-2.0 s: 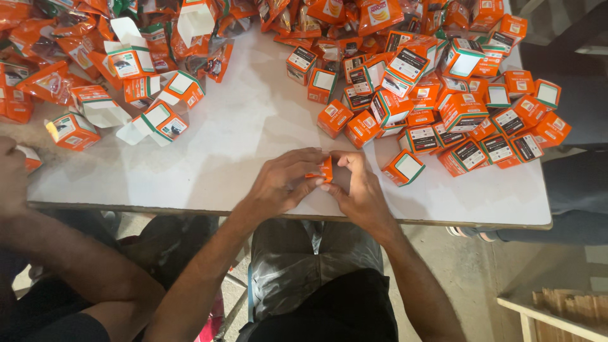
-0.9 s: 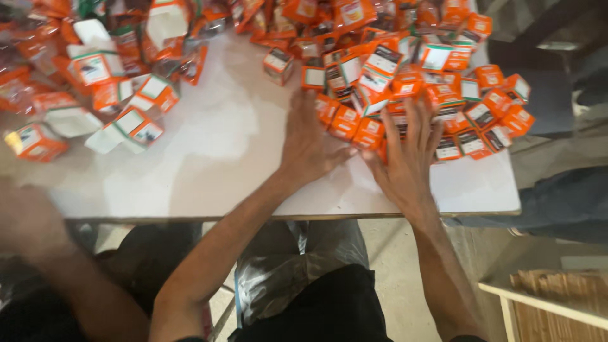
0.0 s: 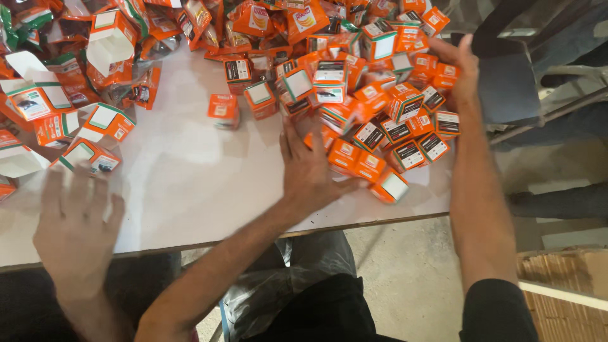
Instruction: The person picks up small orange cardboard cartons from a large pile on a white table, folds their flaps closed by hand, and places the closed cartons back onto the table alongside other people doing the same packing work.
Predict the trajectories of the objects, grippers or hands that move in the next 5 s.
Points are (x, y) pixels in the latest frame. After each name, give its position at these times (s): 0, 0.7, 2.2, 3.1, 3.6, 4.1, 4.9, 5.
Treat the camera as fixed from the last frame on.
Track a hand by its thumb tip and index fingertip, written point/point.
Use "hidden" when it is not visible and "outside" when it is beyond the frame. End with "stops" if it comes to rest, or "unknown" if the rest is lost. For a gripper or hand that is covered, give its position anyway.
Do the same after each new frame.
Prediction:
pile of closed orange cartons: (366, 105) (367, 100) (357, 91) stops
orange plastic pouch: (145, 85) (145, 85) (143, 79) (270, 162) (272, 158) hidden hidden hidden
left hand: (363, 182)/(310, 115) (414, 219)/(436, 185) (153, 102)/(158, 68) (272, 170)/(269, 158) (271, 151)/(276, 140) (260, 153)/(267, 149) (276, 177)/(275, 160) (281, 185)/(278, 170)
right hand: (474, 32)/(429, 37) (495, 128)/(467, 97) (272, 173)/(280, 133) (274, 186)/(283, 150) (273, 184)/(283, 145) (275, 184)/(276, 157) (282, 179)/(296, 153) (283, 180)/(298, 152)

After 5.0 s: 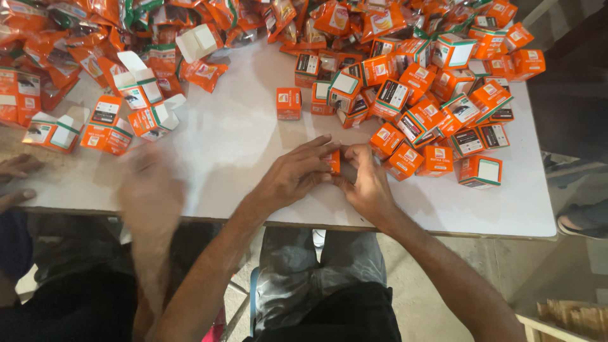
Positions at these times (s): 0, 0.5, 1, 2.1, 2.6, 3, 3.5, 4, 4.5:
small orange carton: (330, 161) (419, 68) (440, 53) stops
small orange carton: (199, 42) (199, 42) (307, 158) (327, 167) (325, 165) (323, 165) (323, 166) (326, 166) (329, 166)
orange plastic pouch: (203, 74) (203, 74) (203, 74) (328, 159) (322, 160) (320, 157) hidden hidden hidden
left hand: (330, 181)/(330, 166) (268, 110)/(252, 81) (273, 129)/(288, 109) (327, 184)/(328, 158) (328, 161)/(324, 152) (324, 161)/(318, 161) (323, 157)/(321, 155) (323, 182)/(327, 163) (329, 186)/(320, 179)
right hand: (330, 177)/(349, 153) (405, 101)/(417, 84) (307, 169)/(317, 134) (323, 188)/(330, 156) (323, 186)/(331, 156) (329, 185)/(332, 154) (327, 183)/(336, 157) (333, 186)/(341, 163) (335, 188)/(338, 155)

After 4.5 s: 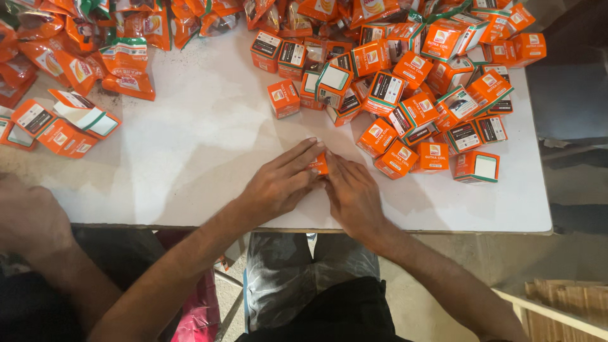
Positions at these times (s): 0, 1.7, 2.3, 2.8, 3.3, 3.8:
small orange carton: hidden hidden (319, 146) (299, 156) (332, 169) (324, 171)
orange and green plastic pouch: hidden hidden hidden (242, 109) (300, 179) (319, 171)
right hand: (326, 184)/(329, 150) (348, 135)/(361, 96) (324, 155)/(330, 118) (299, 177)/(307, 141) (324, 188)/(326, 152) (319, 195)/(318, 157)

